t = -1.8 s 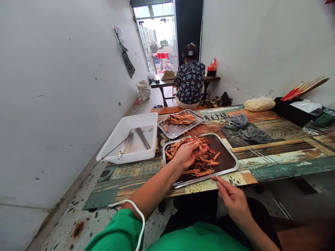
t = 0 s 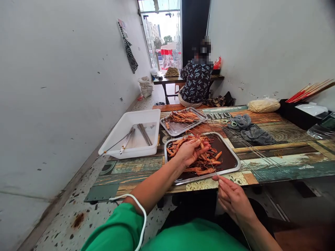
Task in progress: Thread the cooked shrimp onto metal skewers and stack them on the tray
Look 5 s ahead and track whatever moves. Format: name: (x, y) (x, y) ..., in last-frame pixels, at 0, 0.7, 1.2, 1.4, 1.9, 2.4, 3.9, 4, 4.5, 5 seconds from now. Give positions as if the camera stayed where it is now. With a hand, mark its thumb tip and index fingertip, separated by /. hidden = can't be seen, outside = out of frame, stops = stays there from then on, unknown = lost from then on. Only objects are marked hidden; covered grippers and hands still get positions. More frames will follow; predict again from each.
thin metal skewer: (216, 174) (215, 175) (216, 176) (216, 175) (217, 175) (218, 175) (221, 174) (221, 174) (236, 163) (235, 163)
orange cooked shrimp: (202, 144) (203, 146) (203, 148) (202, 148) (204, 147) (206, 148) (209, 150) (210, 150) (220, 143) (217, 145)
left hand: (200, 141)/(203, 141) (201, 144)/(205, 145) (201, 144)/(206, 145) (201, 144)/(205, 145) (201, 143)/(205, 143) (204, 144)/(208, 145) (207, 145)/(212, 147) (206, 144)/(211, 145) (205, 144)/(206, 138) (202, 146)/(204, 137)
right hand: (219, 180)/(212, 177) (218, 187)/(212, 179) (220, 188)/(214, 181) (219, 184)/(212, 180) (223, 190)/(217, 180) (224, 186)/(215, 181) (225, 183)/(216, 177) (225, 186)/(219, 174) (244, 173)/(236, 167) (240, 170)/(232, 166)

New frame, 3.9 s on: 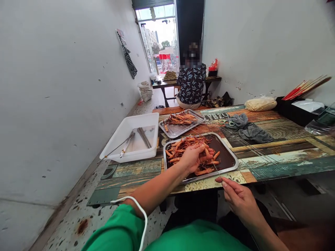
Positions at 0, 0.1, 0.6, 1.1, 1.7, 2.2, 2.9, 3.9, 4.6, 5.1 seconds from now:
thin metal skewer: (218, 174) (219, 173) (234, 162) (232, 162) (239, 171) (240, 164) hidden (232, 141) (198, 117) hidden
orange cooked shrimp: (206, 151) (206, 150) (218, 144) (214, 145) (217, 146) (218, 144) hidden (209, 125) (182, 115) hidden
left hand: (204, 146)/(209, 147) (203, 144)/(207, 145) (201, 144)/(202, 138) (198, 146)/(201, 138) (197, 147)/(200, 138) (198, 149)/(201, 138) (198, 150)/(202, 141) (199, 154)/(199, 153) (200, 154)/(201, 151) (195, 148)/(199, 145)
right hand: (222, 182)/(214, 177) (223, 185)/(217, 174) (242, 172)/(234, 166) (237, 168)/(230, 165) (236, 170)/(235, 173) (243, 169)/(240, 172) unknown

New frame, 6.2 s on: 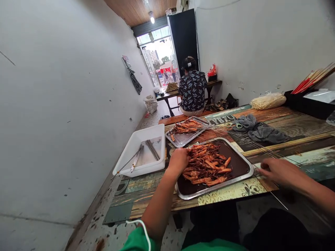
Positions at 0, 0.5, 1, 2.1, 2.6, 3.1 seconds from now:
thin metal skewer: (260, 178) (261, 176) (263, 174) (234, 196) (241, 186) (247, 171)
left hand: (188, 157)/(189, 156) (185, 157)/(187, 158) (186, 151)/(188, 151) (206, 150)/(206, 153) (207, 152)/(206, 150) (205, 149)/(204, 148)

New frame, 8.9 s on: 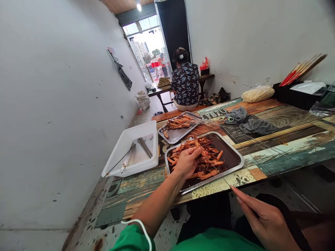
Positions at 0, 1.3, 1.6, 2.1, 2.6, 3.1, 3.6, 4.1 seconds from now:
orange cooked shrimp: (197, 146) (196, 147) (198, 146) (198, 147) (199, 147) (200, 148) (200, 148) (203, 151)
left hand: (202, 149)/(204, 151) (199, 145)/(199, 147) (200, 146)/(201, 150) (202, 148)/(202, 151) (202, 148)/(203, 151) (202, 149)/(204, 152) (203, 149)/(204, 152) (198, 145)/(199, 144)
right hand: (240, 203)/(230, 188) (228, 182)/(217, 180) (235, 195)/(224, 181) (235, 194)/(223, 182) (231, 189)/(223, 181) (236, 196)/(227, 186) (230, 191)/(223, 182) (230, 183)/(219, 177)

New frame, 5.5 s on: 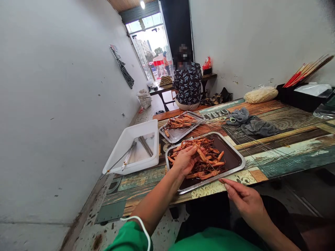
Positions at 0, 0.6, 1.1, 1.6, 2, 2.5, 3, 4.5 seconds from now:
thin metal skewer: (221, 178) (219, 179) (219, 178) (233, 166) (242, 157) (239, 161) (248, 170) hidden
orange cooked shrimp: (202, 154) (205, 158) (205, 158) (205, 155) (224, 143) (220, 148) (225, 148) hidden
left hand: (198, 146)/(198, 148) (202, 150)/(204, 151) (202, 149)/(204, 151) (200, 147)/(204, 149) (196, 144)/(198, 141) stops

